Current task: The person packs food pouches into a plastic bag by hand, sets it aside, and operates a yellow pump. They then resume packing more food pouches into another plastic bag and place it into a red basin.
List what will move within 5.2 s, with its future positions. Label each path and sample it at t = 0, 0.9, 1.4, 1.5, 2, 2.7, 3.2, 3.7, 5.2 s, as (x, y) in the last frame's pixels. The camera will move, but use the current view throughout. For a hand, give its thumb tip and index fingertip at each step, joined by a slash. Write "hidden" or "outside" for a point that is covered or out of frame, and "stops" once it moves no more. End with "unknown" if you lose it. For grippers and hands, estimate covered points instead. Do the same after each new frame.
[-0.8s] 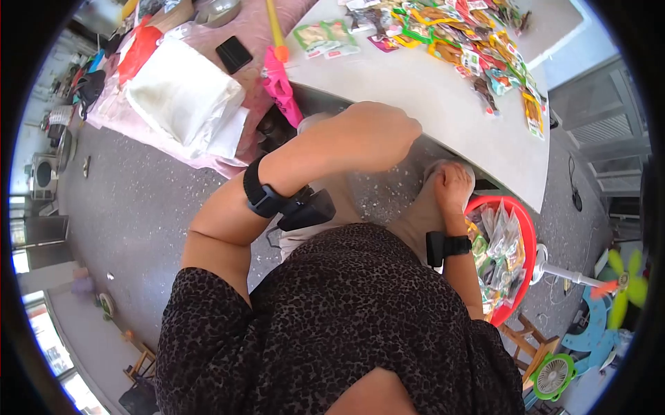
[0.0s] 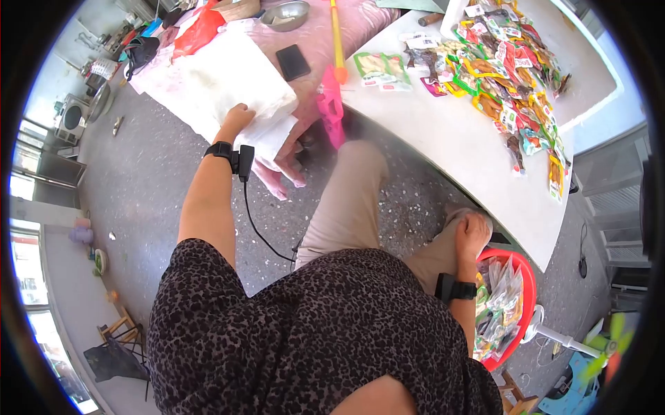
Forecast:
clear plastic bag: (237, 83) (240, 86) (239, 85) (239, 87) (386, 174) (403, 196) (422, 207) (431, 175) (454, 135)
left hand: (252, 112)/(247, 109) (249, 107)/(249, 110) (242, 95)/(241, 99) (241, 85)/(241, 90) (410, 179)/(406, 181) (421, 193)/(420, 196) (409, 186)/(409, 186) (399, 173)/(410, 154) (445, 140)/(441, 136)
right hand: (465, 221)/(468, 217) (465, 221)/(468, 217) (465, 221)/(468, 218) (465, 221)/(468, 217) (426, 193)/(427, 186) (423, 197)/(425, 185) (441, 194)/(435, 193) (439, 162)/(431, 163) (516, 170)/(517, 157)

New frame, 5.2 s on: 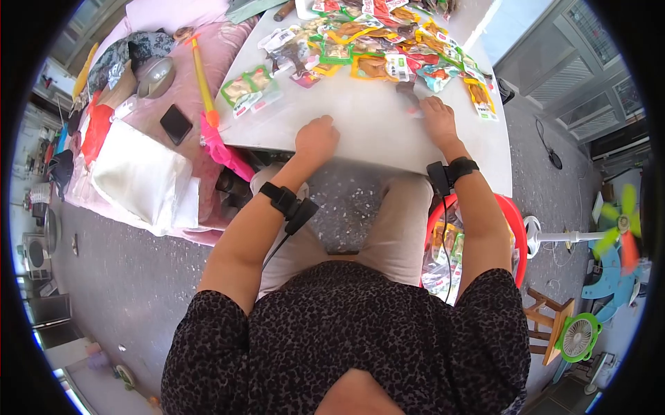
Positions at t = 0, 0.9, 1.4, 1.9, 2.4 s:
clear plastic bag: (330, 122) (383, 162) (380, 164) (367, 152) (357, 141)
clear pouch of dark meat: (408, 93) (401, 151) (391, 147) (366, 126) (350, 119)
left hand: (331, 129)/(327, 126) (358, 140)/(354, 139) (360, 147)/(357, 147) (372, 148)/(369, 148) (373, 146)/(367, 145)
right hand: (428, 114)/(423, 102) (428, 163)/(423, 160) (418, 159)/(412, 157) (389, 148)/(383, 144) (376, 146)/(374, 144)

